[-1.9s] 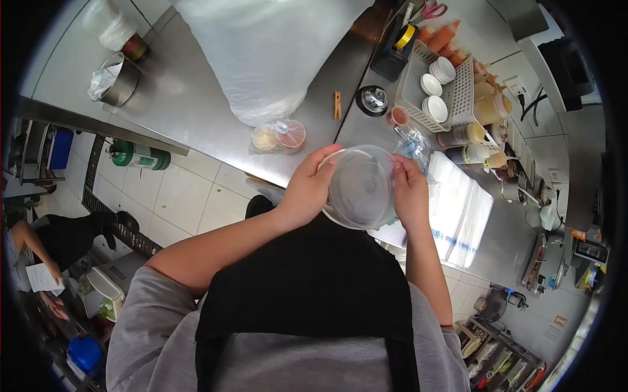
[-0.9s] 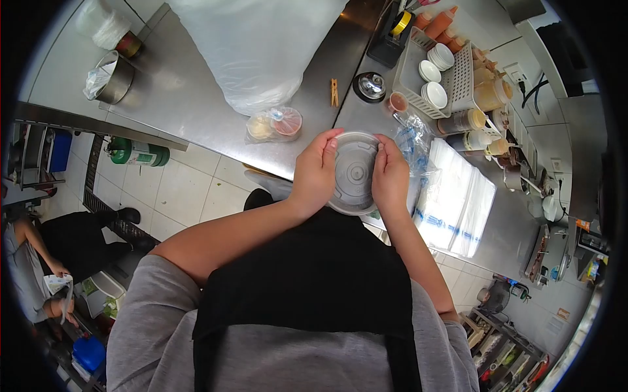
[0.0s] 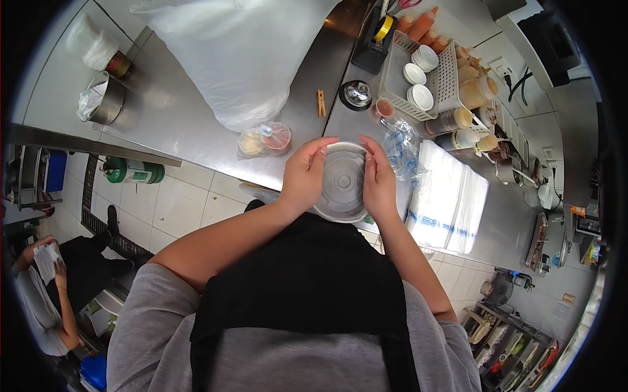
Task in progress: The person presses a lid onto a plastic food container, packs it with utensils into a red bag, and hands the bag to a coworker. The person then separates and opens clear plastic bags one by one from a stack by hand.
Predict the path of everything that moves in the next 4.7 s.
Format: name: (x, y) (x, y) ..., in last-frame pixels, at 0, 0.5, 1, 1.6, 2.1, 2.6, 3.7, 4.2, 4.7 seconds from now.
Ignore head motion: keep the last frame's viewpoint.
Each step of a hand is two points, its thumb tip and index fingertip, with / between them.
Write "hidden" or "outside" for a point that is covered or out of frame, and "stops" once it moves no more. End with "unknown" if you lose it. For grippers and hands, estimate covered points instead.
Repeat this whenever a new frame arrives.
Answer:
clear round plastic lid: (342, 181) (343, 182) (340, 172) (331, 195) (336, 205) (334, 210) (337, 186) (327, 194) (324, 199)
white round food container: (342, 184) (342, 185) (340, 177) (331, 198) (336, 208) (335, 212) (338, 190) (327, 198) (325, 202)
left hand: (321, 145)/(331, 136) (326, 157)/(333, 146) (321, 192)/(342, 190) (314, 171)/(308, 149) (323, 178)/(328, 168) (325, 183)/(336, 172) (333, 177)/(333, 148) (329, 157)/(326, 134) (316, 169)/(320, 159)
right hand: (372, 153)/(362, 143) (370, 160)/(361, 144) (358, 173)/(345, 144) (346, 168)/(344, 156) (353, 177)/(342, 165) (351, 177)/(341, 168) (348, 177)/(351, 147) (353, 178)/(353, 161) (337, 169)/(331, 157)

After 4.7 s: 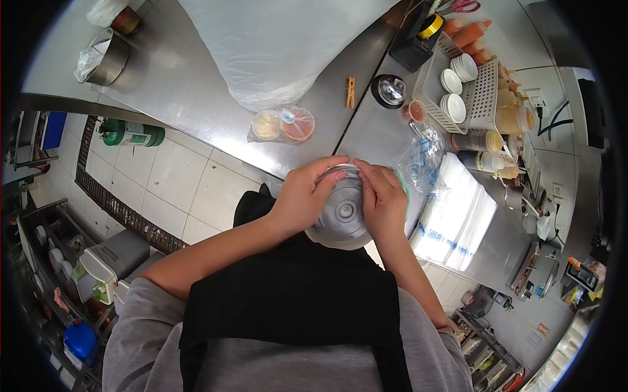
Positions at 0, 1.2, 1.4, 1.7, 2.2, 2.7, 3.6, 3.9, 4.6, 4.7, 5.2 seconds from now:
clear round plastic lid: (343, 208) (358, 215) (362, 213) (363, 208) (375, 208) (401, 195) (396, 186) (396, 186) (369, 180) (371, 177) (378, 180)
white round food container: (343, 211) (358, 218) (361, 216) (363, 212) (375, 211) (401, 199) (396, 188) (396, 188) (368, 182) (369, 179) (376, 180)
strip of clear tape: hidden hidden hidden hidden hidden hidden (447, 139) (452, 154) hidden hidden hidden
left hand: (341, 174)/(346, 162) (367, 176)/(366, 175) (372, 170)/(375, 167) (373, 167)/(376, 161) (375, 173)/(386, 167) (401, 241)/(431, 207) (413, 56)/(403, 41) (421, 48)/(392, 29) (340, 163)/(331, 150) (341, 163)/(331, 148) (343, 154)/(348, 138)
right hand: (364, 177)/(359, 162) (387, 193)/(382, 173) (392, 193)/(389, 170) (373, 196)/(385, 161) (401, 177)/(393, 167) (431, 45)/(437, 46) (438, 157)/(451, 145) (478, 192)/(489, 179) (389, 188)/(395, 169) (389, 184)/(397, 163) (430, 178)/(414, 162)

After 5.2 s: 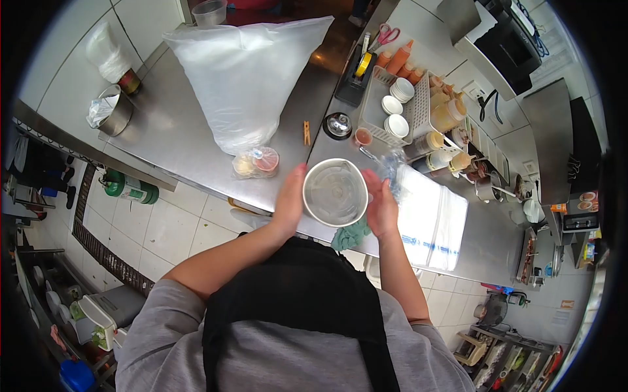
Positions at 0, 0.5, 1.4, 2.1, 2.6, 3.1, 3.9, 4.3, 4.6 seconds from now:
red tote bag: hidden hidden hidden hidden (357, 235) (342, 224) (348, 263) (340, 308) (336, 275)
left hand: (301, 173)/(304, 164) (316, 172)/(320, 162) (241, 248)/(244, 237) (324, 249)/(327, 241) (345, 218)/(352, 208) (335, 211)/(339, 201) (327, 213)/(324, 207) (306, 319)/(331, 306) (315, 289)/(320, 271)
right hand: (377, 181)/(364, 174) (393, 224)/(378, 218) (319, 212)/(324, 201) (346, 229)/(354, 223) (346, 248)/(350, 240) (390, 254)/(393, 260) (345, 297)/(343, 292) (328, 322)/(331, 322) (374, 253)/(377, 245)

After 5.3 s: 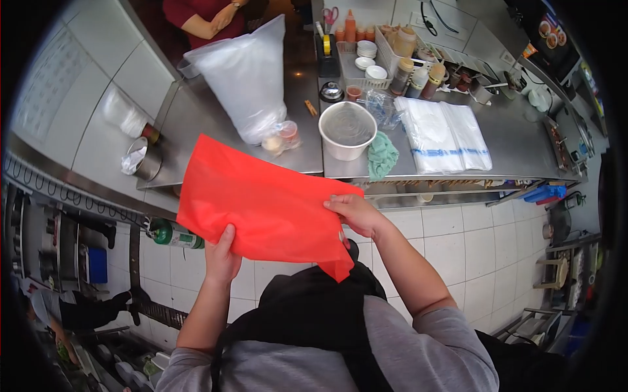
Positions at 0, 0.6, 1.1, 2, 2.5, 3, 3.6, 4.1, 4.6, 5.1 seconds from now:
clear round plastic lid: (347, 124) (347, 124) (347, 124) (347, 124) (331, 142) (342, 145) hidden hidden (301, 135) (250, 159)
white round food container: (346, 134) (346, 134) (346, 134) (346, 134) (329, 123) (339, 150) hidden hidden (301, 139) (252, 162)
red tote bag: (267, 211) (272, 239) (279, 237) (311, 184) (331, 163) (320, 143) (307, 157) (278, 125) (277, 131) (237, 145)
small bag of sauce cups: (281, 138) (281, 138) (281, 138) (281, 138) (281, 138) (281, 138) (273, 144) (291, 160) (267, 150) hidden
left hand: (227, 225)/(223, 204) (240, 257)/(229, 248) (258, 262)/(268, 245) (250, 203)/(264, 176) (298, 136)/(317, 121) (289, 156)/(295, 118) (282, 172)/(296, 153) (251, 141)/(265, 108) (235, 148)/(252, 111) (215, 146)/(221, 135)
right hand: (330, 197)/(324, 204) (322, 229)/(322, 222) (334, 216)/(332, 207) (368, 132)/(369, 141) (358, 126)/(364, 124) (361, 122)/(367, 125) (276, 137)/(270, 124) (286, 146)/(287, 146) (348, 126)/(337, 101) (264, 149)/(266, 138)

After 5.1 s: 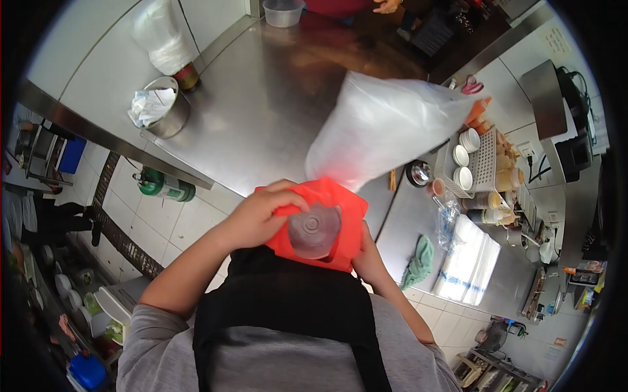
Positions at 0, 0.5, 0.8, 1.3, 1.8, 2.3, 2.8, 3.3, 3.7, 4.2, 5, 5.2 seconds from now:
clear round plastic lid: (313, 228) (252, 152) (202, 106) (248, 87) (282, 76) (267, 68) stops
white round food container: (313, 231) (255, 155) (208, 112) (253, 93) (285, 82) (265, 70) stops
red tote bag: (314, 223) (229, 138) (174, 93) (229, 89) (254, 84) (227, 55) (239, 67) (245, 72) (249, 72) (257, 73) (267, 76) (272, 72)
wrapped utensil and napkin packet: hidden hidden hidden hidden hidden hidden hidden (128, 106) (122, 94) (123, 27) (245, 70) (247, 95)
left hand: (288, 216)/(305, 211) (231, 172)/(246, 156) (151, 48)/(161, 28) (140, 90)/(140, 90) (138, 94)/(139, 96) (131, 76)/(131, 77) (139, 97)/(139, 99) (128, 97)/(128, 98) (118, 80)/(122, 78) (120, 22)/(121, 19) (245, 44)/(252, 43) (249, 88)/(253, 93)
right hand: (339, 238)/(344, 217) (274, 140)/(288, 104) (276, 47)/(296, 28) outside outside (207, 85)/(237, 87) (226, 125)/(229, 115) (230, 124)/(231, 114) (228, 118)/(229, 110) (226, 119)/(227, 114) (225, 124)/(217, 113) (230, 121)/(227, 111)

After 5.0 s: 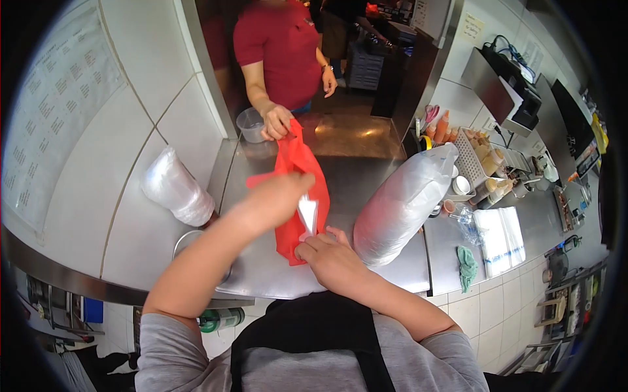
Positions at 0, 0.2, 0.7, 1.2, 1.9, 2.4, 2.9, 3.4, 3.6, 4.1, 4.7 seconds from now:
red tote bag: (299, 201) (301, 195) (308, 173) (308, 173) (308, 173) (308, 173) (308, 173) (308, 173) (308, 173) hidden hidden
large translucent bag of lids: (402, 206) (402, 206) (402, 206) (402, 206) (402, 206) (402, 206) (402, 206) (402, 206) (402, 206) (396, 202) (378, 201)
wrapped utensil and napkin packet: (308, 214) (310, 230) (318, 196) hidden hidden hidden hidden hidden hidden hidden hidden
white paper receipt: hidden hidden (577, 86) (522, 60) (300, 124) (187, 225) (226, 248) (201, 247) (202, 254) stops
left hand: (296, 193)/(299, 189) (310, 223)/(309, 224) (288, 242)/(277, 210) (374, 252)/(376, 232) (277, 123)/(278, 118) (201, 235)/(189, 217) (238, 256)/(233, 239) (209, 268)/(202, 251) (203, 247)/(181, 226) (386, 258)/(372, 231) (382, 243)/(373, 226)
right hand: (315, 260)/(303, 255) (321, 257)/(312, 250) (478, 71)/(477, 61) (528, 61)/(527, 49) (358, 110)/(351, 109) (299, 152)/(290, 158) (256, 244)/(254, 232) (441, 206)/(441, 187) (484, 215)/(485, 203) (408, 212)/(399, 208) (463, 262)/(467, 260)

